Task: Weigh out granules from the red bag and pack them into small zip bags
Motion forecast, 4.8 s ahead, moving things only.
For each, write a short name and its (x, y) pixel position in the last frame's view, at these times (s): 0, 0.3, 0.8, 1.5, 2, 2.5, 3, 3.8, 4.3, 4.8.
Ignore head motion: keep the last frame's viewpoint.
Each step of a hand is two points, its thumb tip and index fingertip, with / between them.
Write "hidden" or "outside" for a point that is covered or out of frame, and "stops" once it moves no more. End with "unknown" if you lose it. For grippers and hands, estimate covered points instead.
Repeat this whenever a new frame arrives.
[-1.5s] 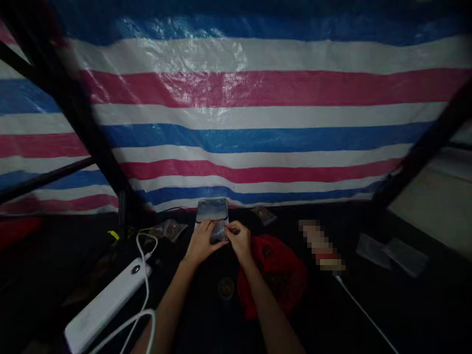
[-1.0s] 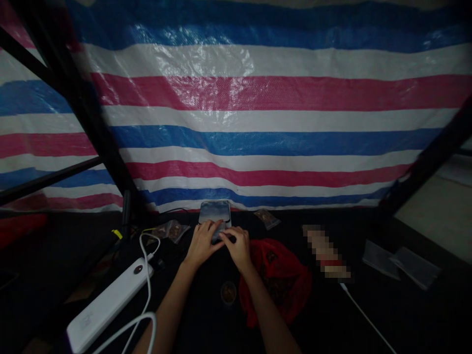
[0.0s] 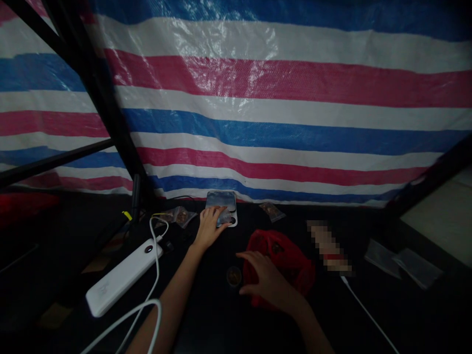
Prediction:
small clear zip bag: (224, 216) (224, 216) (230, 220) (231, 219) (218, 197) (220, 203) stops
small clear plastic cup: (234, 277) (234, 263) (244, 213) (240, 206) (290, 285) (287, 257) (284, 255) (279, 266) (284, 269) (287, 270)
red plastic bag of granules: (279, 265) (279, 265) (279, 265) (279, 265) (279, 265) (279, 265) (274, 268) (281, 272) (286, 275) (276, 276)
left hand: (230, 223)/(227, 208) (230, 223)/(226, 207) (237, 228)/(232, 212) (238, 229)/(233, 212) (224, 198)/(223, 189) (248, 235)/(245, 220) (265, 258)/(267, 244) (265, 254)/(264, 249) (267, 254)/(266, 248) (224, 208)/(220, 201)
right hand: (243, 295)/(237, 257) (233, 273)/(231, 257) (243, 218)/(240, 207) (241, 209)/(232, 205) (298, 298)/(284, 283) (295, 263)/(284, 253) (292, 259)/(283, 253) (285, 279)/(276, 264) (284, 283)/(279, 265) (288, 285)/(282, 265)

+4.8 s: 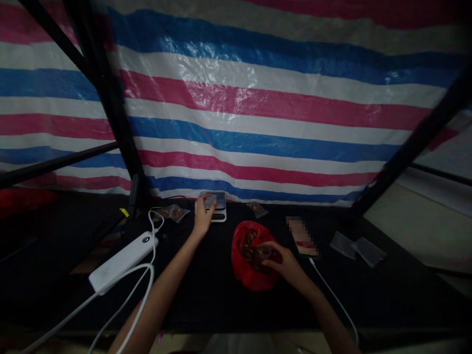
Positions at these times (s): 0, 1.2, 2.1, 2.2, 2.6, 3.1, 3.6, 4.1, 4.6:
small clear plastic cup: (265, 253) (232, 196) (234, 197) (241, 207) (259, 251) (259, 239) (258, 240) (255, 245) (260, 240)
red plastic bag of granules: (255, 256) (255, 256) (255, 256) (255, 256) (255, 256) (255, 253) (256, 241) (251, 241) (246, 242)
left hand: (214, 202)/(211, 196) (223, 204)/(226, 194) (223, 203)/(225, 193) (220, 199)/(220, 190) (224, 204)/(221, 204) (250, 258)/(240, 248) (241, 222)/(245, 222) (238, 220)/(239, 217) (223, 203)/(222, 200)
right hand: (264, 261)/(260, 247) (232, 201)/(231, 191) (238, 203)/(234, 192) (245, 214)/(241, 202) (262, 258)/(257, 248) (266, 242)/(259, 236) (261, 238)/(256, 237) (255, 249)/(249, 244) (261, 248)/(256, 234)

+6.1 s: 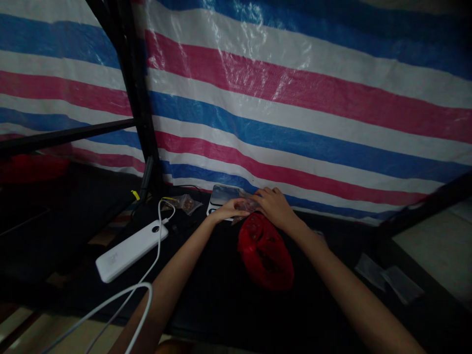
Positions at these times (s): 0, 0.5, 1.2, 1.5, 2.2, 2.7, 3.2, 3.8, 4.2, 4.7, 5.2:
small clear zip bag: (243, 206) (231, 191) (227, 196) (227, 196) (227, 196) (227, 196) (227, 196) (231, 195) (235, 195) (237, 195) (231, 195)
small clear plastic cup: (252, 204) (259, 220) (258, 246) (263, 246) (270, 242) (269, 239) (268, 236) (277, 224) (274, 208) (253, 185) (246, 183)
red plastic bag of granules: (265, 252) (265, 252) (265, 252) (263, 251) (269, 243) (270, 241) (269, 238) (268, 242) stops
left hand: (250, 214)/(253, 205) (238, 196)/(237, 185) (231, 215)/(235, 212) (257, 263)/(242, 245) (262, 242)/(260, 232) (259, 235)/(259, 228) (257, 223)/(252, 216) (234, 205)/(232, 185) (240, 200)/(241, 191) (244, 200)/(246, 194) (234, 197)/(236, 189)
right hand: (257, 204)/(251, 197) (261, 227)/(259, 214) (259, 254)/(256, 238) (266, 249)/(263, 236) (274, 240)/(269, 237) (273, 247)/(265, 239) (269, 242)/(264, 233) (280, 228)/(275, 219) (277, 211)/(272, 203) (251, 192)/(250, 183) (248, 186)/(244, 180)

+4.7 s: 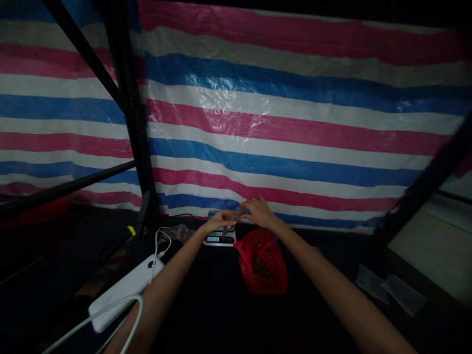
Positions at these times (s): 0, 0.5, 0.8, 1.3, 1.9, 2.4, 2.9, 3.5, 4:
small clear plastic cup: (243, 209) (236, 209) (250, 237) (260, 250) (267, 261) (261, 264) (265, 264) (274, 259) (278, 239)
left hand: (236, 225)/(238, 219) (228, 224)/(229, 215) (227, 225)/(225, 209) (235, 249)/(232, 248) (248, 258)/(253, 248) (246, 255)/(245, 246) (248, 245)/(247, 239) (232, 224)/(230, 210) (231, 226)/(231, 215)
right hand: (242, 217)/(240, 208) (237, 212)/(234, 206) (253, 241)/(249, 230) (259, 254)/(258, 243) (272, 264)/(265, 255) (266, 270)/(257, 262) (268, 276)/(260, 264) (279, 264)/(270, 253) (282, 243)/(275, 234)

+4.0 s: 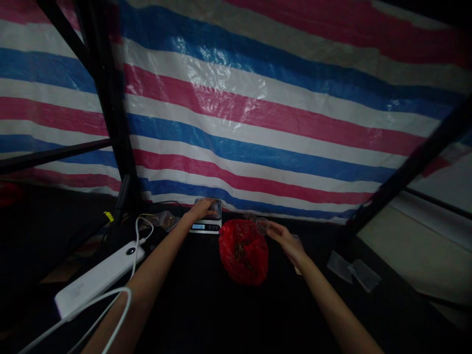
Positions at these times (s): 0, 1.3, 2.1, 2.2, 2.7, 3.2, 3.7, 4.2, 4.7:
small clear plastic cup: (262, 227) (220, 198) (219, 241) (226, 239) (205, 247) (192, 264) stops
red plastic bag of granules: (243, 252) (243, 252) (243, 252) (249, 254) (260, 253) stops
left hand: (217, 214)/(218, 203) (217, 208)/(220, 201) (218, 213)/(219, 204) (219, 216)/(219, 201) (192, 221)/(195, 214) (195, 222)/(199, 220) (193, 222)/(199, 222) stops
right hand: (266, 231)/(260, 223) (223, 198)/(218, 194) (215, 241)/(219, 233) (224, 238)/(228, 230) (202, 254)/(206, 241) (212, 242)/(213, 234) (216, 240)/(214, 240) (223, 205)/(224, 206) (217, 208)/(215, 211)

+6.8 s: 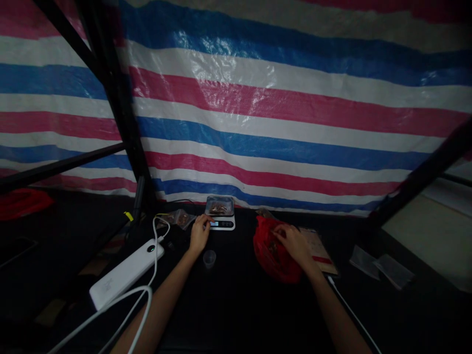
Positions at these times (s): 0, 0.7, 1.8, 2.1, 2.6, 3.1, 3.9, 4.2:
small clear zip bag: (220, 206) (220, 206) (223, 225) (222, 232) (222, 233) (223, 236) (223, 240) (224, 241)
left hand: (209, 222)/(214, 224) (208, 222)/(213, 224) (216, 218)/(219, 221) (215, 218)/(217, 220) (217, 220)/(218, 224) (219, 222)/(221, 225) (222, 227)/(222, 227) (223, 229)/(223, 229)
right hand: (275, 234)/(275, 233) (233, 213)/(236, 208) (232, 218)/(232, 214) (231, 219)/(234, 216) (231, 221)/(240, 218) (228, 223)/(235, 217) (227, 227)/(231, 223) (226, 228)/(232, 225)

